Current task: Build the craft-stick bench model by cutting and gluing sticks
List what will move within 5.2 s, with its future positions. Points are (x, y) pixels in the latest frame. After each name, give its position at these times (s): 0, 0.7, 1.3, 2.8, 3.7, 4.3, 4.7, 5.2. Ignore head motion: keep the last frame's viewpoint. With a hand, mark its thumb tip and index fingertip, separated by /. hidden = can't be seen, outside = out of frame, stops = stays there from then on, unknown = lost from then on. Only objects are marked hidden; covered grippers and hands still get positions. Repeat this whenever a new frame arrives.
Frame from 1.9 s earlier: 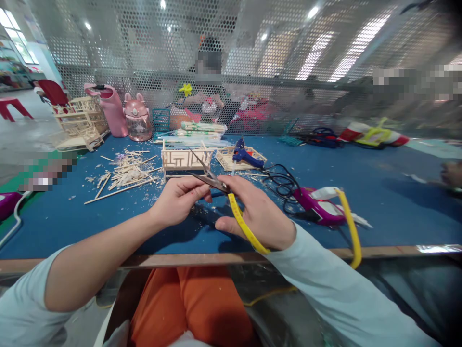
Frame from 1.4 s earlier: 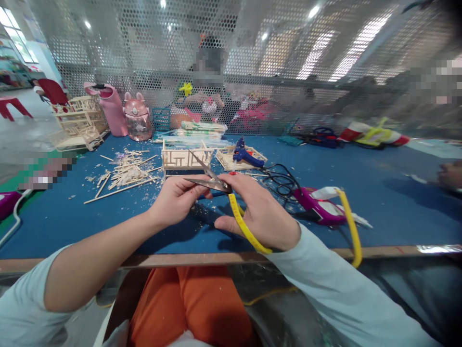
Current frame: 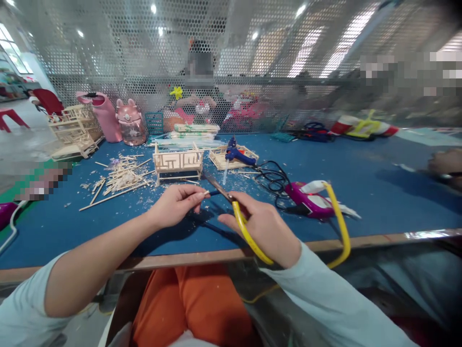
scissors with yellow and red handles: (232, 201) hidden hidden hidden (254, 198) (223, 188) stops
short wooden stick: (205, 193) (198, 182) (189, 152) (203, 155) (203, 189) (200, 187) stops
left hand: (206, 194)/(205, 204) (193, 185)/(200, 161) (174, 155)/(187, 127) (182, 124)/(184, 115) (208, 191)/(205, 194) (208, 187)/(204, 187) (207, 187)/(206, 185) (206, 188)/(208, 190)
right hand: (222, 215)/(227, 197) (206, 180)/(204, 182) (197, 155)/(197, 157) (204, 156)/(204, 158) (261, 207)/(261, 196) (226, 198)/(211, 179) (225, 201)/(209, 180) (224, 203)/(205, 183)

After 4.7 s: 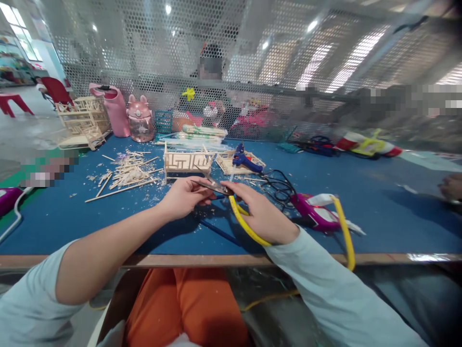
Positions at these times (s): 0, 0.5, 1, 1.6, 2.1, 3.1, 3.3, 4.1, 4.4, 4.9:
scissors with yellow and red handles: (230, 194) (230, 195) (232, 194) (232, 196) (232, 195) (230, 193) (230, 194) (231, 195) (231, 197) (237, 203)
short wooden stick: (209, 187) (211, 189) (212, 189) (213, 190) (214, 189) (213, 187) (214, 188) (212, 188) (213, 190) (217, 196)
left hand: (217, 190)/(215, 189) (215, 191)/(218, 194) (218, 195)/(218, 193) (216, 195)/(219, 194) (216, 195)/(221, 192) (215, 190)/(218, 190) (215, 191)/(219, 189) (216, 189)/(221, 192) (215, 192)/(222, 197) (221, 198)/(219, 200)
right hand: (233, 206)/(218, 183) (233, 208)/(214, 186) (233, 204)/(217, 184) (233, 207)/(218, 182) (231, 206)/(218, 184) (232, 206)/(216, 184) (231, 206)/(217, 185) (227, 205)/(214, 187) (228, 206)/(216, 189) (238, 209)/(224, 201)

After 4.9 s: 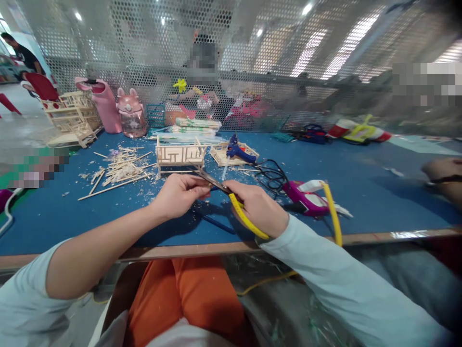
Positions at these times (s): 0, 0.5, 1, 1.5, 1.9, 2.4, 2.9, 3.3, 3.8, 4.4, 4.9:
scissors with yellow and red handles: (230, 193) (230, 167) (223, 167) (216, 181) (216, 182) (273, 210) (254, 194) (255, 215) stops
short wooden stick: (209, 187) (198, 175) (200, 168) (200, 165) (204, 171) (205, 176) (203, 179) (200, 164) (195, 148) (197, 150) (200, 147)
left hand: (213, 188)/(212, 190) (211, 179)/(208, 177) (199, 170)/(201, 168) (202, 166)/(201, 163) (202, 171)/(205, 170) (199, 175)/(207, 173) (202, 179)/(205, 175) (198, 165)/(200, 156) (184, 151)/(199, 130) (194, 152)/(201, 134) (194, 151)/(201, 133)
right hand: (231, 199)/(218, 192) (209, 169)/(210, 160) (208, 171)/(210, 162) (200, 193)/(200, 177) (206, 186)/(205, 189) (276, 213)/(283, 213) (248, 193)/(245, 189) (205, 163)/(202, 167) (201, 154)/(199, 155) (205, 154)/(201, 151) (204, 153)/(201, 149)

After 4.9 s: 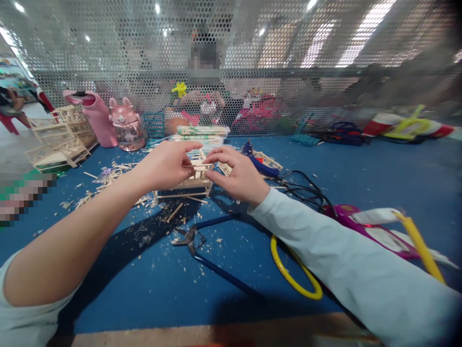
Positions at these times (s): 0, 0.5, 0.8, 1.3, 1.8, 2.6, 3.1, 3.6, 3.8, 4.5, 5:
left hand: (194, 171)/(202, 146) (188, 172)/(198, 143) (191, 170)/(202, 145) (191, 170)/(201, 146) (186, 171)/(200, 143) (193, 171)/(202, 145) (159, 143)/(166, 123) (161, 178)/(168, 157) (164, 184)/(170, 159) (194, 171)/(201, 144) (191, 169)/(201, 145)
right hand: (207, 172)/(204, 166) (203, 171)/(202, 169) (203, 173)/(200, 168) (208, 173)/(205, 173) (206, 170)/(203, 171) (209, 169)/(206, 170) (210, 169)/(206, 170) (205, 169)/(204, 171) (205, 170)/(203, 173) (205, 169)/(203, 171) (216, 174)/(207, 160)

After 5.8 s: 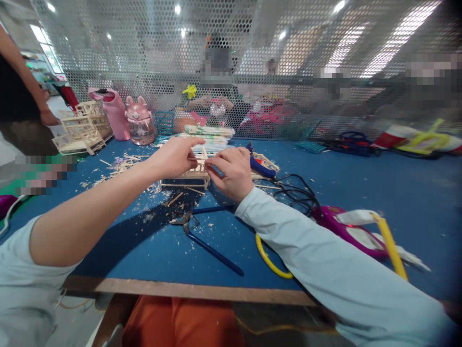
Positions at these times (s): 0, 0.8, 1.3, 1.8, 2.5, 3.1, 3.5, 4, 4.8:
scissors with yellow and red handles: (270, 253) (270, 253) (270, 253) (270, 253) (269, 222) (273, 213) (225, 209) (223, 207) (222, 207)
short wooden stick: (201, 162) (200, 163) (199, 162) (226, 213) (197, 181) (195, 187) (198, 191) (197, 195) (197, 198)
left hand: (195, 164)/(206, 143) (181, 184)/(186, 170) (186, 183)/(187, 163) (218, 201)/(221, 213) (198, 191)/(201, 195) (207, 203)/(202, 206) (202, 198)/(201, 199) (200, 202)/(206, 202) (198, 201)/(208, 206)
right hand: (205, 165)/(203, 164) (204, 164)/(204, 165) (203, 164)/(203, 165) (245, 201)/(240, 205) (261, 220)/(273, 217) (267, 244)/(264, 209) (230, 227)/(213, 200) (227, 223)/(209, 196) (225, 222)/(209, 196)

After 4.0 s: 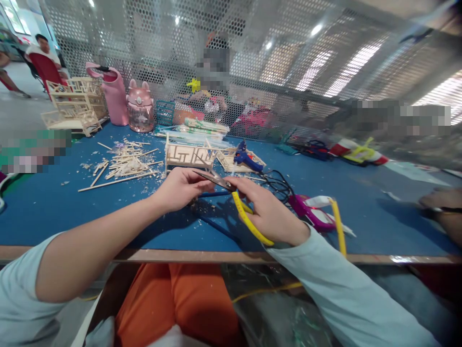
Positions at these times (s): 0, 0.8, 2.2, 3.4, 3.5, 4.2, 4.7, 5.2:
scissors with yellow and red handles: (232, 190) (232, 190) (235, 189) (232, 188) (232, 188) (231, 189) (231, 190) (270, 207)
left hand: (214, 185)/(219, 185) (212, 184)/(221, 189) (215, 182)/(218, 184) (214, 183)/(222, 184) (213, 183)/(221, 182) (213, 187)/(222, 187) (210, 186)/(219, 193) (204, 175)/(212, 175)
right hand: (234, 204)/(219, 181) (232, 203)/(219, 181) (236, 199)/(221, 186) (228, 202)/(217, 179) (228, 200)/(218, 178) (229, 200)/(219, 182) (232, 202)/(219, 183) (266, 214)/(270, 207)

